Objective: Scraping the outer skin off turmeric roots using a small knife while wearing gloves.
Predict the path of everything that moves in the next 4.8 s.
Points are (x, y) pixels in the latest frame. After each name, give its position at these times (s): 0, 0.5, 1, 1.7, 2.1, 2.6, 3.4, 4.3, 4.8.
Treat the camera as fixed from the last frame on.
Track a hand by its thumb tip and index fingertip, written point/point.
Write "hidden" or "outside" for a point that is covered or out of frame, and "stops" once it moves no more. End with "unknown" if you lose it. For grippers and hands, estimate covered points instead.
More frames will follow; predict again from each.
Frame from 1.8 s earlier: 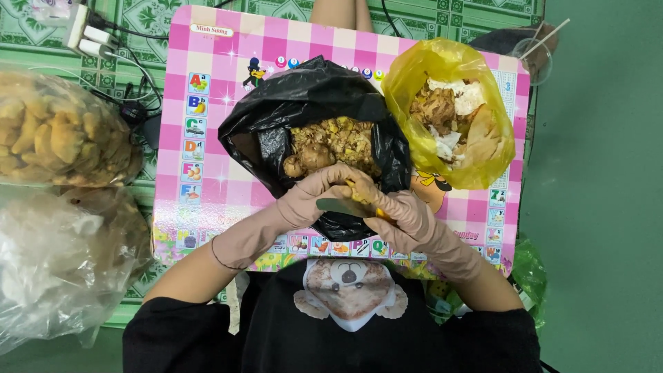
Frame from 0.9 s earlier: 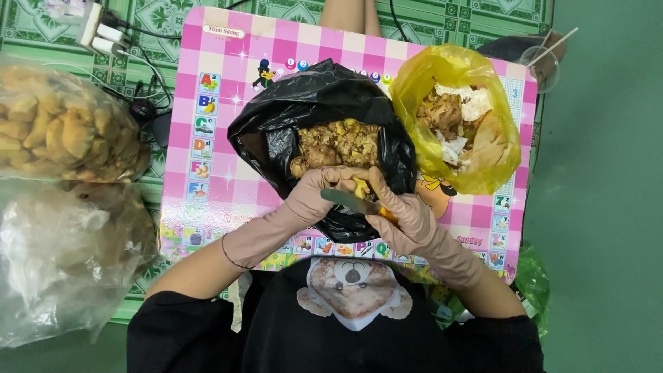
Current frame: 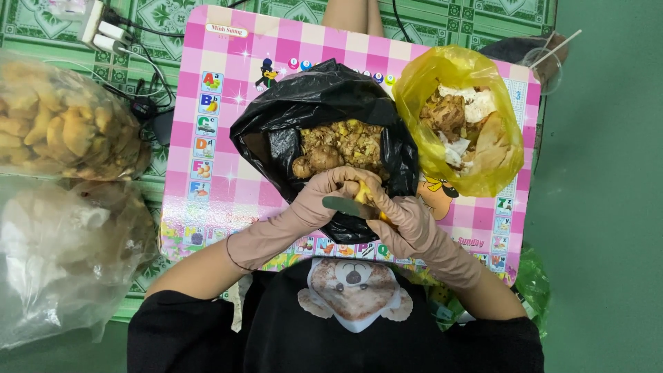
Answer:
small knife with yellow handle: (364, 210) (363, 209) (364, 206) (371, 176) (366, 203) (367, 200) (371, 181) (369, 203) (368, 179)
small peeled yellow turmeric piece: (362, 193) (361, 191) (360, 191) (353, 173) (359, 184) stops
left hand: (359, 192)/(366, 180) (361, 192)/(364, 181) (354, 191)/(363, 185) (347, 166)/(348, 161) (350, 174)/(363, 175) (348, 190)/(350, 173) (353, 176)/(353, 178) (355, 194)/(356, 185) (355, 179)/(354, 183)
right hand: (372, 219)/(370, 186) (369, 218)/(371, 178) (369, 217)/(369, 183) (378, 203)/(376, 169) (374, 215)/(371, 175) (372, 218)/(373, 178) (377, 201)/(376, 174) (375, 213)/(368, 180) (379, 201)/(373, 171)

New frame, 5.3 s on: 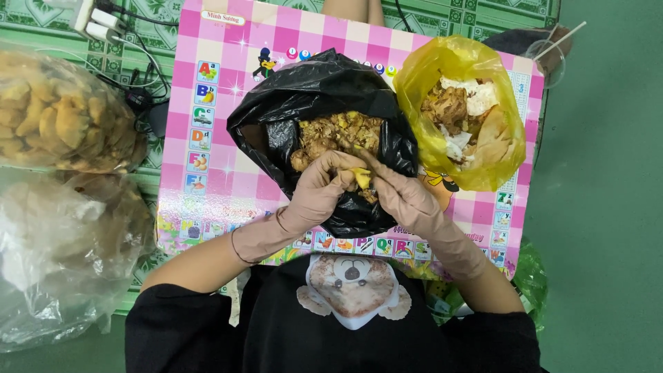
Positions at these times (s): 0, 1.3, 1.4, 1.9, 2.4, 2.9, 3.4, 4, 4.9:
small knife with yellow handle: (370, 168) (355, 219) (355, 216) (359, 205) (359, 208) (364, 204) (360, 194) (365, 192) (368, 172)
small peeled yellow turmeric piece: (360, 177) (353, 199) (353, 196) (358, 190) (356, 191) (358, 188) (359, 185) (355, 186) (346, 176)
left hand: (355, 172)/(355, 168) (353, 194)/(368, 187) (350, 193)/(371, 181) (341, 183)/(371, 181) (353, 178)/(382, 177) (338, 178)/(375, 175) (360, 188)/(379, 167) (364, 200)/(368, 187) (347, 181)/(356, 185)
right hand: (382, 179)/(368, 155) (367, 223)/(363, 191) (366, 221)/(363, 188) (372, 214)/(368, 178) (370, 217)/(366, 180) (373, 213)/(369, 179) (372, 205)/(367, 178) (373, 194)/(358, 180) (386, 177)/(363, 157)

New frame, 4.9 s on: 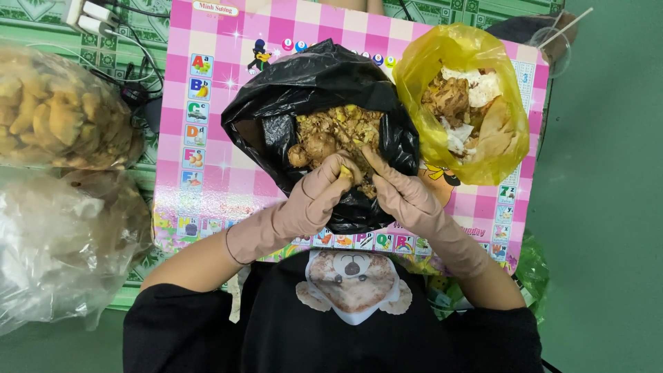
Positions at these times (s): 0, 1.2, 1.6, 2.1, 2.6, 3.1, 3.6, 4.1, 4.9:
small knife with yellow handle: (368, 168) (363, 173) (369, 163) (376, 204) (377, 169) (378, 211) (373, 219) (370, 211) (382, 167)
small peeled yellow turmeric piece: (345, 173) (362, 188) (365, 192) (364, 198) (366, 196) (361, 205) (358, 202) (359, 194) (362, 181)
left hand: (345, 178)/(354, 182) (367, 196)/(359, 194) (363, 200)/(361, 188) (350, 208)/(361, 194) (362, 205)/(360, 199) (347, 204)/(352, 195) (355, 198)/(364, 192) (356, 190)/(363, 182) (352, 177)/(354, 168)
right hand: (386, 173)/(362, 152) (372, 202)/(367, 169) (385, 175)/(370, 149) (377, 216)/(366, 180) (381, 184)/(375, 148) (386, 225)/(365, 180) (389, 226)/(365, 203) (383, 235)/(373, 196) (384, 180)/(367, 149)

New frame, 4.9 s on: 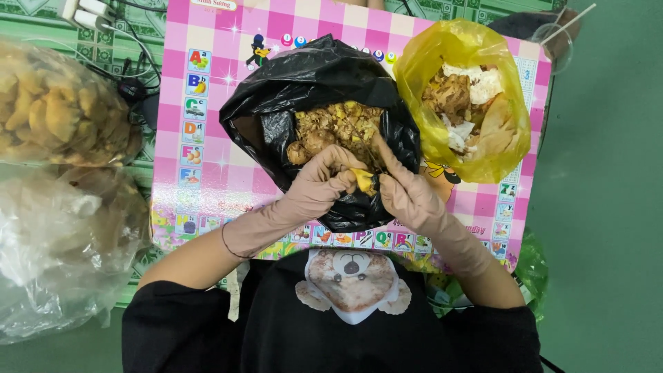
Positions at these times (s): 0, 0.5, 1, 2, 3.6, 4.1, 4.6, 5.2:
small knife with yellow handle: (382, 166) (373, 201) (369, 194) (373, 163) (377, 159) (384, 159) (388, 164) (380, 170)
small peeled yellow turmeric piece: (363, 180) (362, 184) (362, 184) (336, 166) hidden hidden hidden hidden
large knobby brown turmeric root: (313, 145) (313, 145) (313, 145) (313, 145) (313, 145) (321, 132) (326, 133) (348, 150)
left hand: (352, 176)/(354, 167) (352, 183)/(359, 173) (353, 191)/(353, 182) (329, 159)/(341, 158) outside (310, 149)/(323, 124) (340, 134)/(327, 119) (346, 194)/(357, 106)
right hand: (384, 179)/(367, 148) (385, 216)/(380, 166) (382, 209)/(367, 174) (383, 180)/(365, 155) (372, 171)/(362, 134) (393, 162)/(377, 147) (390, 166)/(372, 145) (380, 194)/(379, 144)

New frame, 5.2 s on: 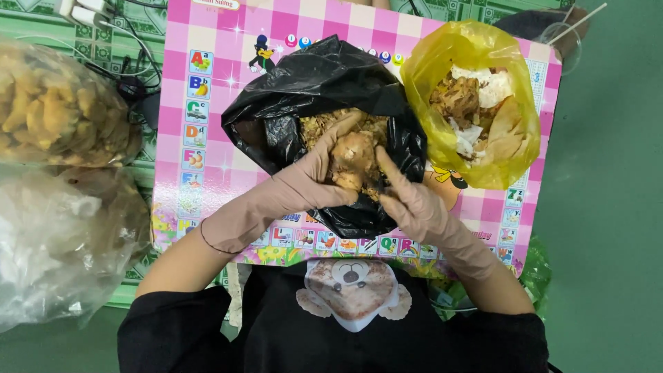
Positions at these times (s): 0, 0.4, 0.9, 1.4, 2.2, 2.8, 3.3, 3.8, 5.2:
small knife with yellow handle: (384, 178) (368, 195) (366, 184) (377, 166) (365, 189) (379, 167) (370, 185) (358, 196) (360, 177)
large knobby brown turmeric root: (352, 160) (356, 174) (354, 170) (351, 169) (353, 174) (346, 165) (342, 159) (352, 176) (349, 177)
left hand: (350, 205)/(362, 114) (364, 219)/(365, 141) (369, 214)/(360, 159) (367, 207)/(355, 139) (362, 217)/(351, 144) (359, 200)/(347, 137) (335, 200)/(354, 113) (362, 205)/(366, 156) (360, 188)/(368, 163)
right hand: (384, 202)/(384, 152) (379, 205)/(384, 157) (385, 197)/(368, 165) (383, 184)/(383, 150) (375, 201)/(374, 171) (378, 185)/(376, 149) (379, 201)/(390, 160) (358, 215)/(361, 167) (368, 190)/(365, 156)

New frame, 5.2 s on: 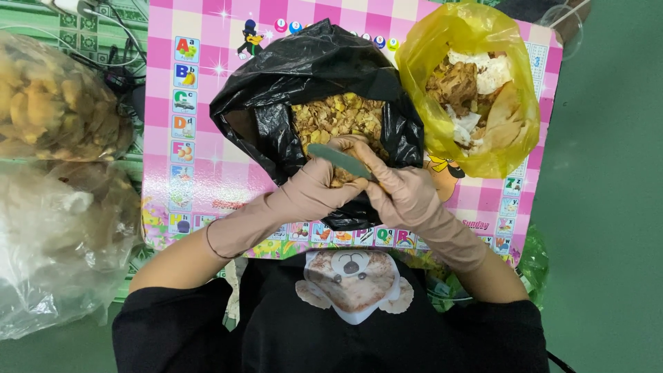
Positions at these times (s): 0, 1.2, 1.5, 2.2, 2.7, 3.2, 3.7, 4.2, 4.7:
small knife with yellow handle: (358, 169) (358, 183) (356, 183) (354, 174) (380, 159) (362, 186) (359, 172) (361, 159) (380, 159)
left hand: (358, 180)/(367, 154) (364, 203)/(362, 149) (364, 192)/(363, 150) (363, 188)/(366, 168) (365, 201)/(353, 142) (365, 209)/(363, 148) (369, 185)/(363, 155) (371, 195)/(360, 162) (366, 203)/(359, 134)
right hand: (366, 181)/(363, 146) (368, 195)/(371, 150) (366, 193)/(367, 151) (371, 190)/(361, 161) (392, 173)/(372, 143) (379, 205)/(379, 151) (371, 190)/(367, 153) (372, 184)/(373, 150) (390, 163)/(368, 138)

